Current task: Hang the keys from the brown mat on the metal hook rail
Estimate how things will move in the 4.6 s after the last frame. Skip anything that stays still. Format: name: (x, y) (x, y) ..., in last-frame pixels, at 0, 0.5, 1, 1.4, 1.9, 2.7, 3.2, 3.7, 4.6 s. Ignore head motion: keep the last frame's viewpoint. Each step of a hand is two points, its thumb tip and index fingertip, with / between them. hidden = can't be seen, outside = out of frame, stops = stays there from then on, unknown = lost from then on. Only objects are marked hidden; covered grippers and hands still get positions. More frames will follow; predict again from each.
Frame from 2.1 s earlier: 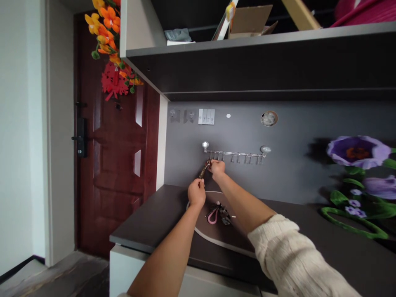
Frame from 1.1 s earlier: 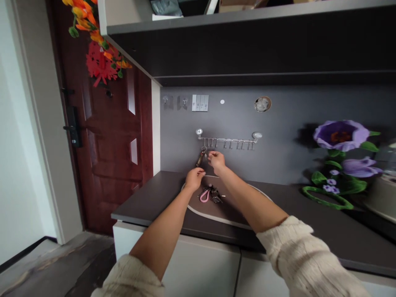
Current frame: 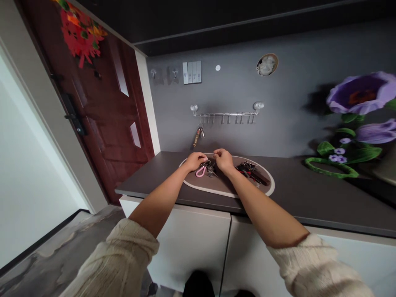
keys with pink loop: (201, 170) (201, 168) (200, 165) (200, 164) (206, 162) (210, 143) (209, 132) (207, 133) (208, 136)
left hand: (206, 159)/(208, 159) (207, 153)/(206, 154) (201, 147)/(201, 148) (199, 145)/(199, 145) (201, 146)/(201, 146) (201, 148)/(202, 148) stops
right hand: (215, 155)/(213, 153) (214, 155)/(212, 153) (212, 154)/(209, 152) (203, 154)/(203, 155) (207, 151)/(205, 152) (212, 133)/(212, 135) (210, 121)/(208, 122) (208, 121)/(206, 122) (212, 129)/(210, 128)

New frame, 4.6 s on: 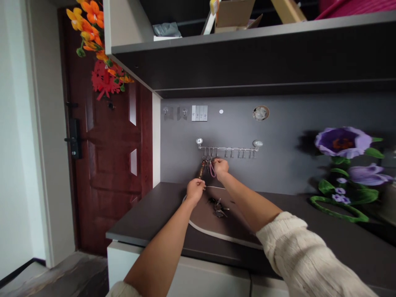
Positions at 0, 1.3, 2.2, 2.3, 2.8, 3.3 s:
black-headed key: hidden (212, 200) (211, 199) (212, 197) (214, 193) (219, 191)
left hand: (204, 182)/(205, 183) (212, 199)/(216, 199) (211, 191)/(212, 193) (212, 190)/(213, 191) (215, 187)/(214, 188) (219, 186)/(218, 187)
right hand: (215, 161)/(213, 160) (222, 193)/(218, 190) (221, 195)/(217, 194) (219, 194)/(216, 194) (218, 190)/(216, 191) (223, 187)/(222, 188)

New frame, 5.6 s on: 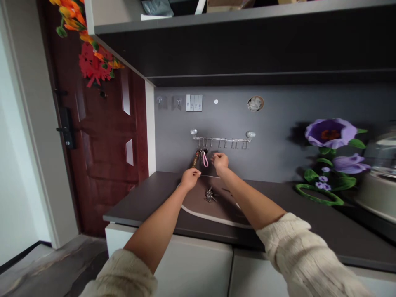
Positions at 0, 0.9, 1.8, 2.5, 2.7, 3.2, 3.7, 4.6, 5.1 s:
silver keys on ring: (210, 195) (210, 195) (207, 190) (211, 186) (211, 187) (212, 183) (215, 172) (213, 152) (212, 154)
left hand: (200, 173)/(201, 175) (207, 189)/(208, 189) (207, 178)/(206, 179) (209, 176)/(208, 176) (209, 177)/(208, 176) (208, 175)/(208, 175) (207, 176)/(206, 177) (211, 178)/(209, 181) (210, 178)/(210, 181)
right hand: (215, 155)/(213, 154) (217, 186)/(214, 182) (216, 184)/(213, 181) (212, 180)/(210, 180) (212, 180)/(210, 180) (215, 178)/(214, 179) (218, 168)/(218, 169) (215, 148)/(214, 147) (214, 150)/(213, 150)

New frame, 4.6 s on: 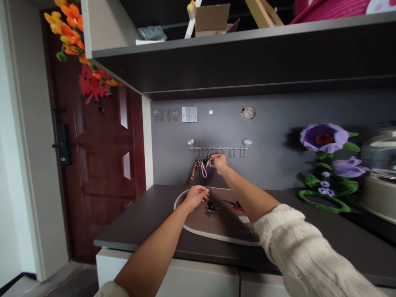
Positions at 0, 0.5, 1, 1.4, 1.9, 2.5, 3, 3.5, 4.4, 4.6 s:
black-headed key on ring: (211, 205) (211, 205) (211, 205) (211, 205) (211, 205) (213, 208) (211, 205) (209, 201) (214, 199) (215, 197)
left hand: (210, 189)/(209, 193) (209, 189)/(209, 192) (209, 190)/(208, 192) (210, 194)/(209, 194) (208, 204)/(212, 200) (209, 205)/(213, 205) (207, 198)/(206, 197) (209, 193)/(207, 192) (212, 193)/(211, 191) (210, 189)/(210, 191)
right hand: (213, 157)/(211, 156) (212, 160)/(210, 159) (213, 162)/(213, 160) (215, 171)/(215, 168) (218, 196)/(215, 192) (220, 200)/(217, 195) (219, 199)/(216, 195) (214, 198)/(213, 197) (217, 194)/(215, 195) (219, 191)/(217, 194)

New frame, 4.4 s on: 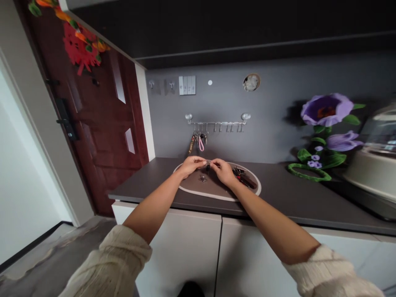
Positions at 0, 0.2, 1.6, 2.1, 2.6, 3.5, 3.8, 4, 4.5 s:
black-headed key on ring: (208, 167) (209, 166) (217, 136) (216, 137) stops
small silver keys: (203, 178) (203, 178) (203, 178) (203, 178) (203, 178) (203, 176) (204, 168) (203, 163) (205, 161)
left hand: (207, 163)/(207, 161) (206, 160)/(206, 162) (207, 160)/(207, 165) (207, 160)/(207, 165) (205, 168)/(207, 167) (202, 176)/(201, 176) (202, 169)/(200, 169) (201, 164)/(202, 163) (204, 163)/(205, 160)
right hand: (212, 163)/(210, 165) (213, 161)/(211, 164) (218, 131)/(216, 133) unknown

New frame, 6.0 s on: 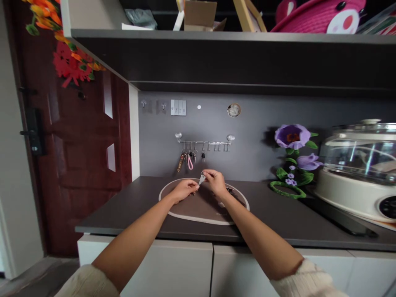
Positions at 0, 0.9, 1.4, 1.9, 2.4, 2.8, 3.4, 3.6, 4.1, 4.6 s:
small silver keys: (202, 178) (209, 153) (209, 155) (210, 158) stops
keys with red strap: (220, 193) (220, 193) (220, 193) (220, 193) (220, 193) (220, 193) (220, 193) (218, 194) (215, 192) (213, 187)
left hand: (201, 186)/(199, 188) (201, 184)/(198, 189) (201, 185)/(199, 189) (201, 189)/(199, 191) (202, 189)/(199, 191) (216, 184)/(213, 191) (214, 186)/(214, 191) (213, 186)/(213, 190) (208, 182)/(209, 184) (204, 176)/(205, 177)
right hand: (204, 172)/(202, 171) (213, 149)/(210, 150) (212, 153)/(209, 152) (214, 156)/(211, 154) (219, 166)/(217, 164) (224, 177)/(222, 174) (225, 179)/(223, 177) stops

